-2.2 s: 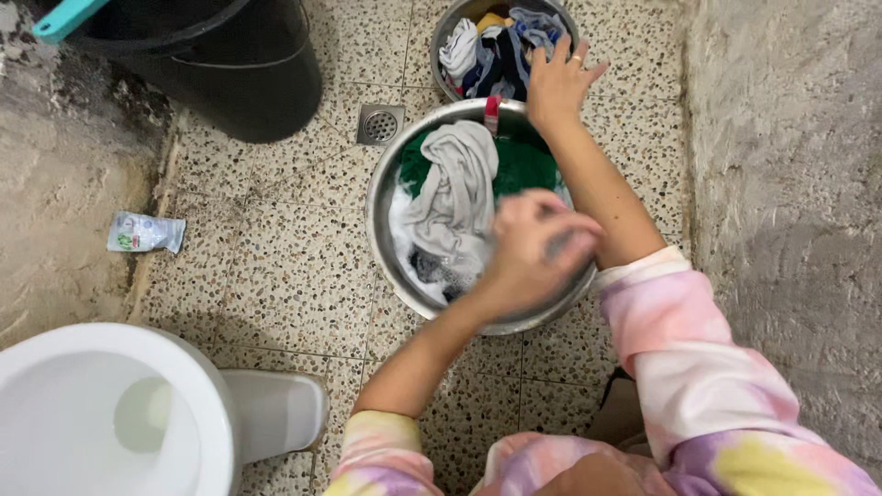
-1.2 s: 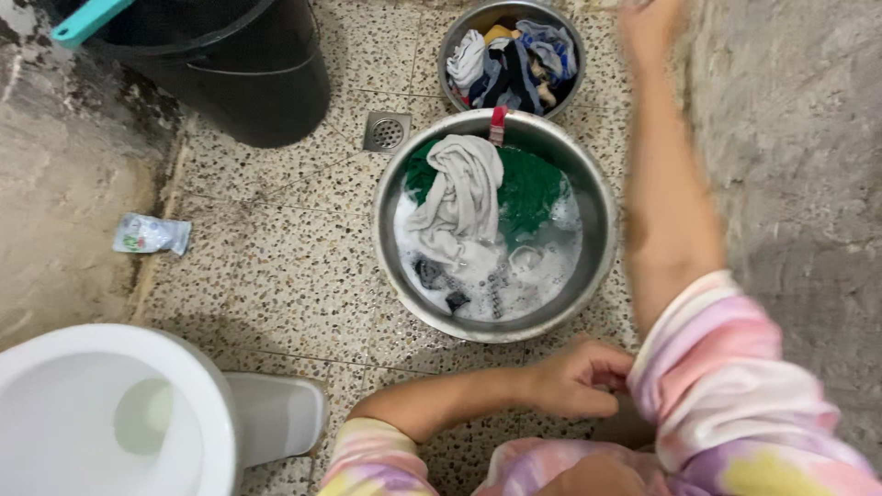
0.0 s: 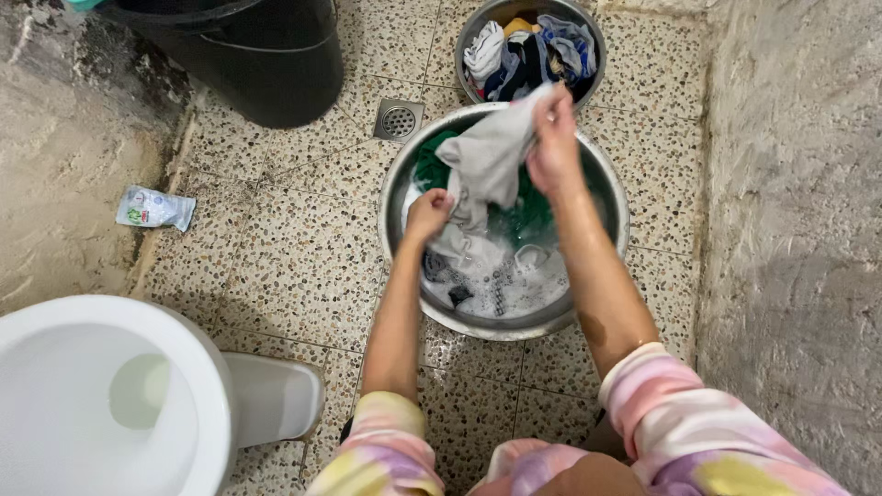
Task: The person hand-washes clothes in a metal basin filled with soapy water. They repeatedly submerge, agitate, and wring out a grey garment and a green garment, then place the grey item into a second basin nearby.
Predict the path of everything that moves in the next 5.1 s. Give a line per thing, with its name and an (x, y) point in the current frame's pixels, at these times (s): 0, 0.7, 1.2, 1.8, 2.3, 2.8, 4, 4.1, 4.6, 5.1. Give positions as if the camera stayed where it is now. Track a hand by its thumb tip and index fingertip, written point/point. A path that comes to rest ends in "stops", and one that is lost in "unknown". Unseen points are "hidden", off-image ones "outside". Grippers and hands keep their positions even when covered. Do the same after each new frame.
light grey garment: (487, 165) (514, 236) (504, 237) (492, 191) (469, 162) (463, 179) (510, 172) (510, 183) (493, 238) (503, 228)
left hand: (451, 203)/(450, 206) (492, 231)/(493, 212) (491, 259)/(493, 248) (490, 142)/(499, 135) (444, 170)/(448, 171) (433, 167)/(468, 156) (455, 149)/(459, 154) (466, 164)/(476, 170) (495, 239)/(497, 216) (482, 259)/(481, 258)
right hand: (543, 99)/(541, 89) (542, 215)/(542, 213) (506, 244)/(526, 222) (488, 208)/(507, 182) (506, 116)/(495, 90) (440, 216)/(463, 150) (579, 129)/(589, 126) (587, 147)/(596, 146) (505, 239)/(516, 204) (496, 262)/(511, 224)

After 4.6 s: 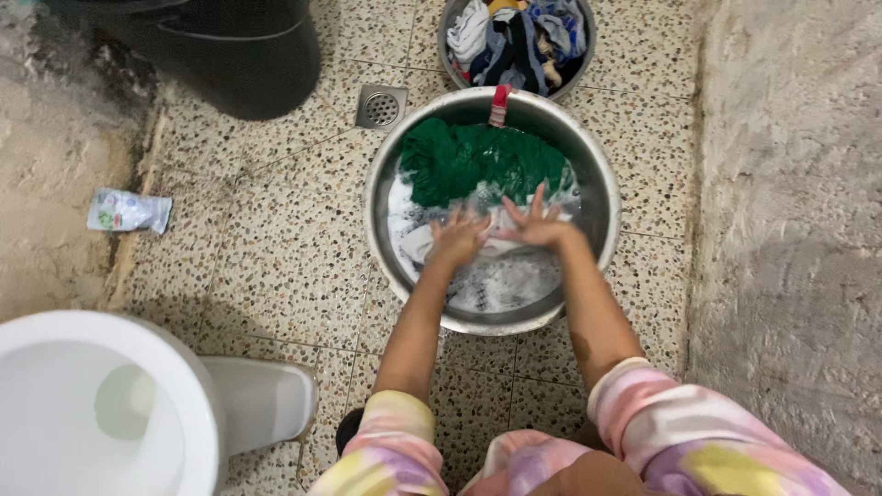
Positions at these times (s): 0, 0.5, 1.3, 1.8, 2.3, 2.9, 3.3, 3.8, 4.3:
light grey garment: (485, 237) (495, 226) (518, 172) (475, 204) (479, 201) (497, 175) (497, 193) (486, 215) (483, 220)
left hand: (487, 236)/(489, 213) (475, 256)/(474, 254) (486, 198)/(479, 197) (428, 190)/(467, 176) (475, 191)/(484, 193) (394, 144)/(404, 160) (419, 172)/(423, 183) (484, 248)/(483, 242) (484, 246)/(481, 245)
right hand: (498, 236)/(508, 200) (489, 259)/(504, 220) (550, 88)/(545, 89) (479, 185)/(493, 155) (481, 191)/(485, 196) (606, 119)/(598, 125) (596, 142)/(597, 148) (494, 209)/(499, 190) (498, 211)/(506, 189)

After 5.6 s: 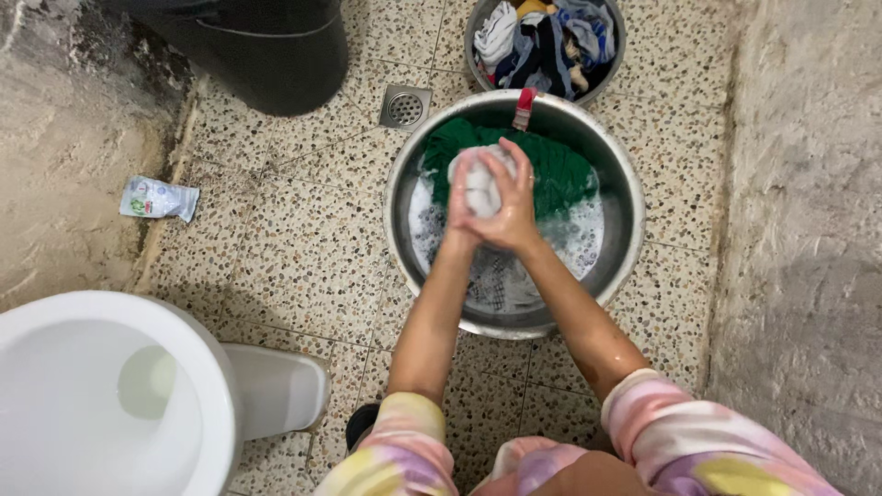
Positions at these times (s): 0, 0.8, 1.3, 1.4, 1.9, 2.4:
light grey garment: (481, 182) (495, 184) (471, 158) (459, 165) (482, 166) (494, 166)
left hand: (459, 159)/(487, 151) (486, 150)/(483, 158) (432, 111)/(456, 114) (414, 109)/(433, 103) (444, 119)/(436, 124) (405, 94)/(423, 114)
right hand: (457, 218)/(484, 162) (501, 160)/(512, 151) (491, 221)/(484, 206) (496, 209)/(490, 200) (513, 144)/(516, 120) (595, 93)/(599, 98)

